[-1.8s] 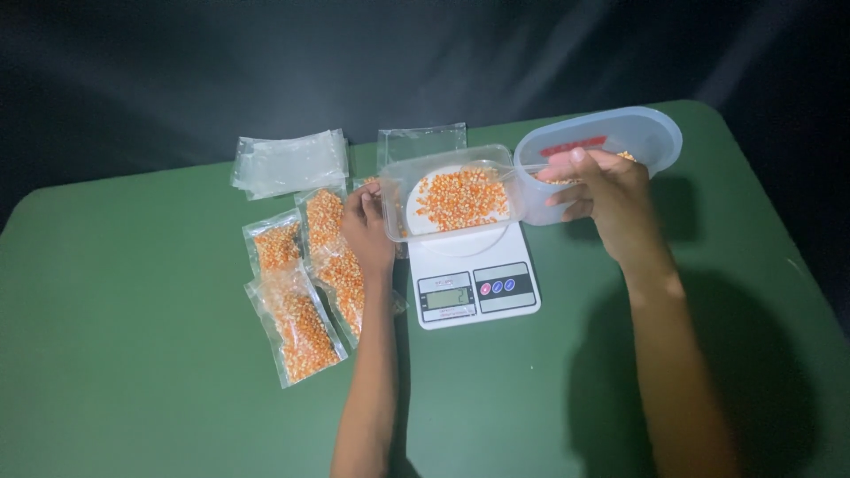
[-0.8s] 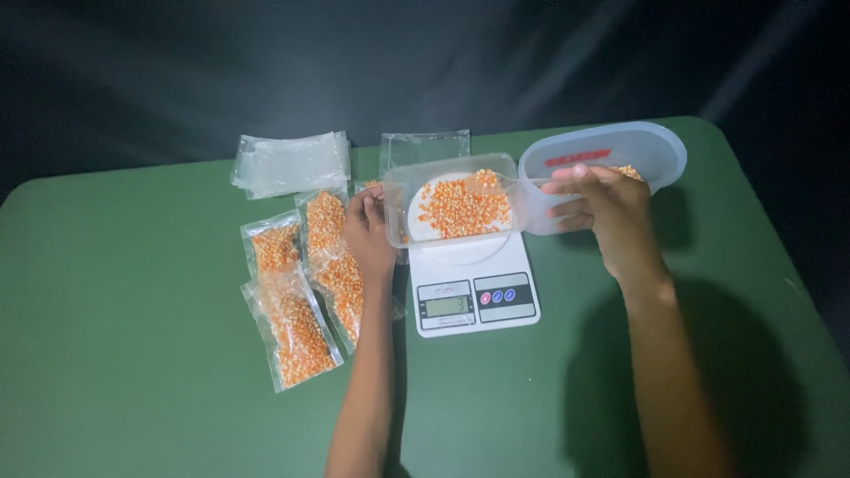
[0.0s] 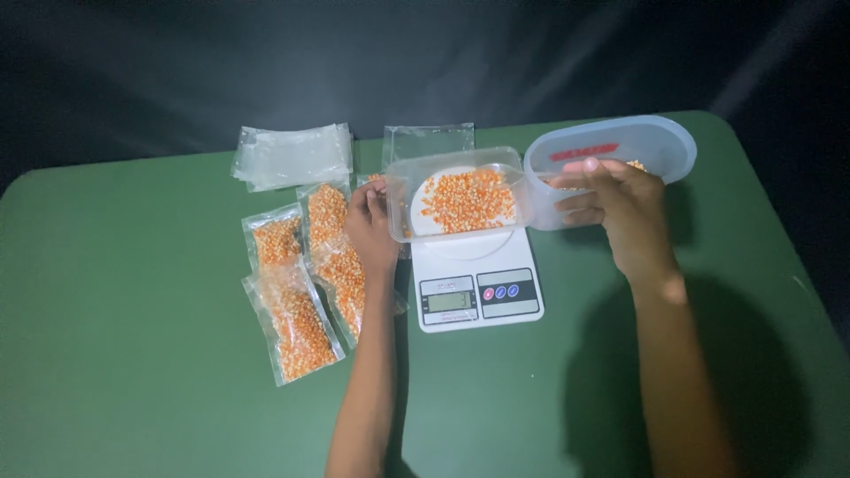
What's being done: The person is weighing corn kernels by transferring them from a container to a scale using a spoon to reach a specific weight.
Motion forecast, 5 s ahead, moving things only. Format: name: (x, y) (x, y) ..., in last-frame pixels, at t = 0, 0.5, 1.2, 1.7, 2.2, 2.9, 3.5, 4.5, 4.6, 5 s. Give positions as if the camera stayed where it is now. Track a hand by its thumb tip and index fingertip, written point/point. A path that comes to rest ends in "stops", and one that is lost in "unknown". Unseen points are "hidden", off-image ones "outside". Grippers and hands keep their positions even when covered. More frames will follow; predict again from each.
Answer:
right hand: (587, 156)/(565, 169) (587, 154)/(567, 169) (588, 154)/(567, 168) (564, 156)/(546, 171) (569, 157)/(552, 169) (582, 156)/(560, 171) (563, 159)/(546, 174) (564, 162)/(544, 176) (566, 163)/(546, 176) (573, 162)/(551, 175)

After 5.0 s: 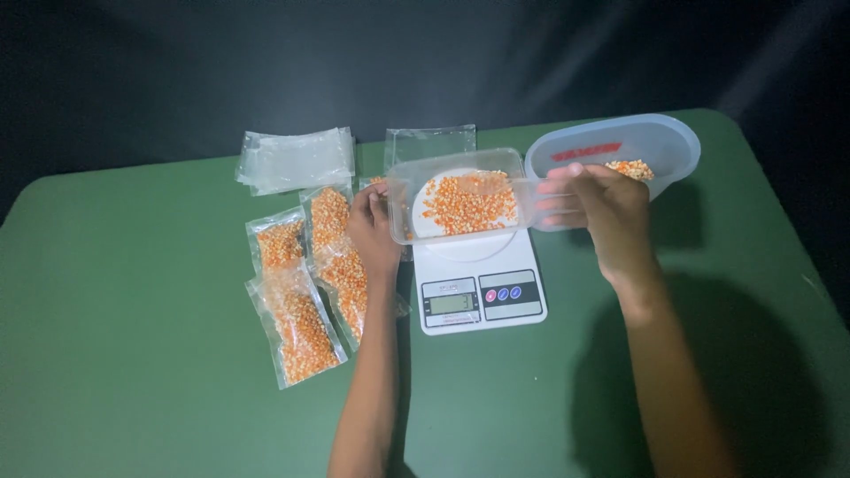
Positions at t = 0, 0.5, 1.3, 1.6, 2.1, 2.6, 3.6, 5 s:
clear plastic spoon: (527, 182) (540, 164) (586, 178) (586, 164) (614, 148) (641, 138) (550, 168) (557, 177)
right hand: (573, 163)/(552, 176) (578, 161)/(559, 167) (631, 153)/(603, 171) (660, 140)/(618, 165) (698, 138)/(652, 148) (733, 130)/(675, 141) (627, 138)/(589, 158) (629, 146)/(591, 169)

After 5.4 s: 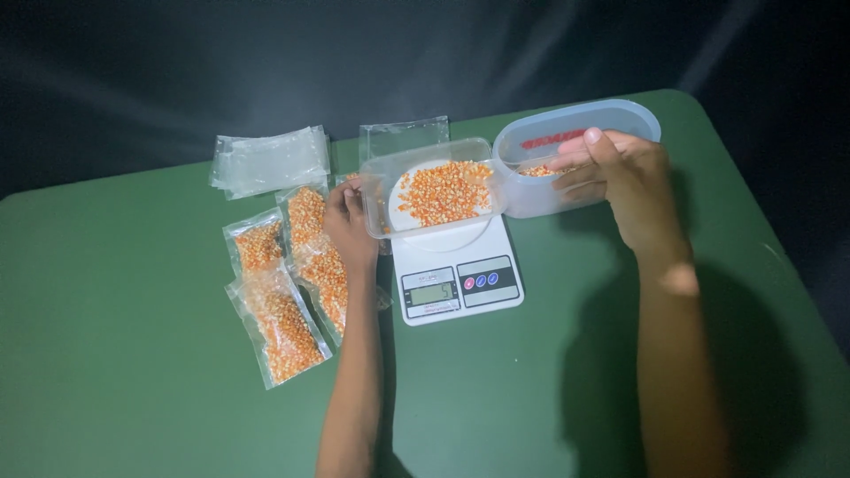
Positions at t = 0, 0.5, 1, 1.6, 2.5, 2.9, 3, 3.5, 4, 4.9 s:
clear plastic spoon: (525, 163) (515, 162) (489, 168) (486, 171) (487, 168) (489, 153) (545, 136) (551, 166) (551, 158) (563, 132)
right hand: (592, 128)/(559, 153) (579, 129)/(550, 152) (538, 139)/(514, 159) (528, 142)/(506, 164) (526, 147)/(507, 163) (523, 153)/(509, 159) (599, 130)/(569, 150) (559, 144)/(561, 174) (599, 118)/(580, 165) (645, 111)/(600, 129)

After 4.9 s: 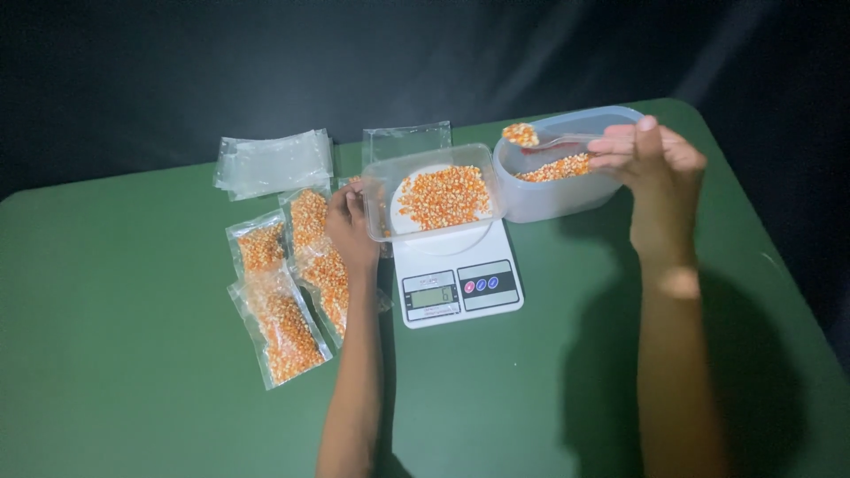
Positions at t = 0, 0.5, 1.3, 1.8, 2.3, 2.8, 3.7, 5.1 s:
clear plastic spoon: (564, 138) (503, 159) (477, 185) (475, 182) (476, 181) (478, 179) (488, 173) (493, 169)
right hand: (644, 118)/(600, 135) (569, 130)/(538, 151) (509, 159)/(488, 177) (511, 159)/(489, 175) (513, 160)/(490, 175) (515, 157)/(492, 172) (527, 154)/(504, 169) (537, 145)/(517, 164)

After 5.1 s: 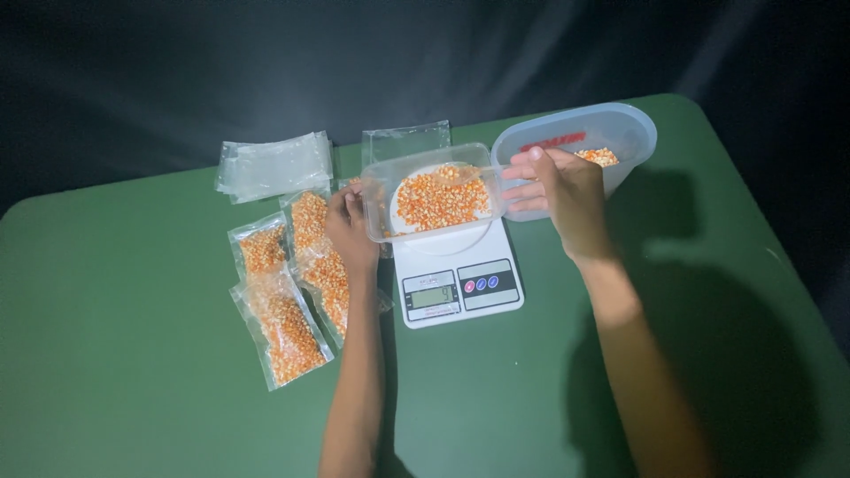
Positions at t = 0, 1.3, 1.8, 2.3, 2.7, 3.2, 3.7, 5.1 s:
clear plastic spoon: (490, 169) (486, 172) (488, 169) (493, 166) (492, 167) (492, 164) (583, 140) (588, 139)
right hand: (534, 144)/(515, 162) (526, 148)/(506, 166) (530, 146)/(510, 164) (540, 144)/(520, 160) (535, 146)/(516, 163) (534, 150)/(514, 160) (618, 120)/(591, 149) (659, 123)/(627, 132)

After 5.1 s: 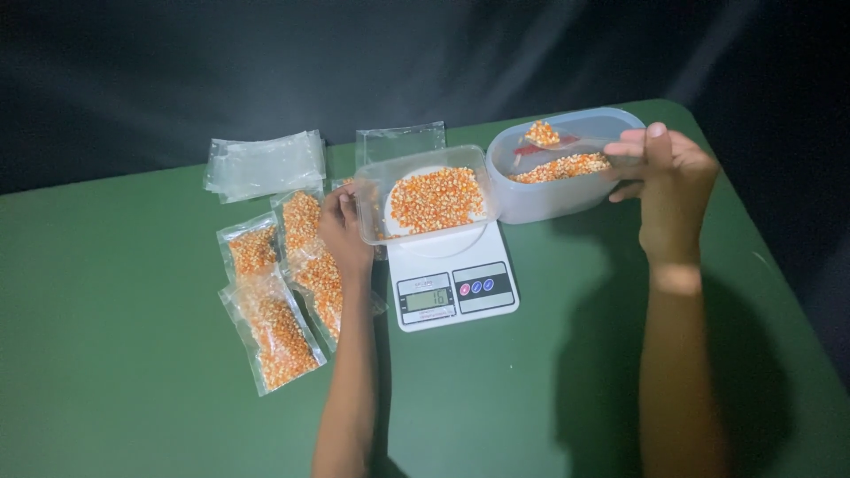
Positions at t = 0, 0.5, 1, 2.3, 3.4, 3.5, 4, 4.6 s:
clear plastic spoon: (586, 141) (538, 141) (486, 166) stops
right hand: (656, 126)/(623, 135) (619, 126)/(583, 138) (540, 146)/(516, 160) stops

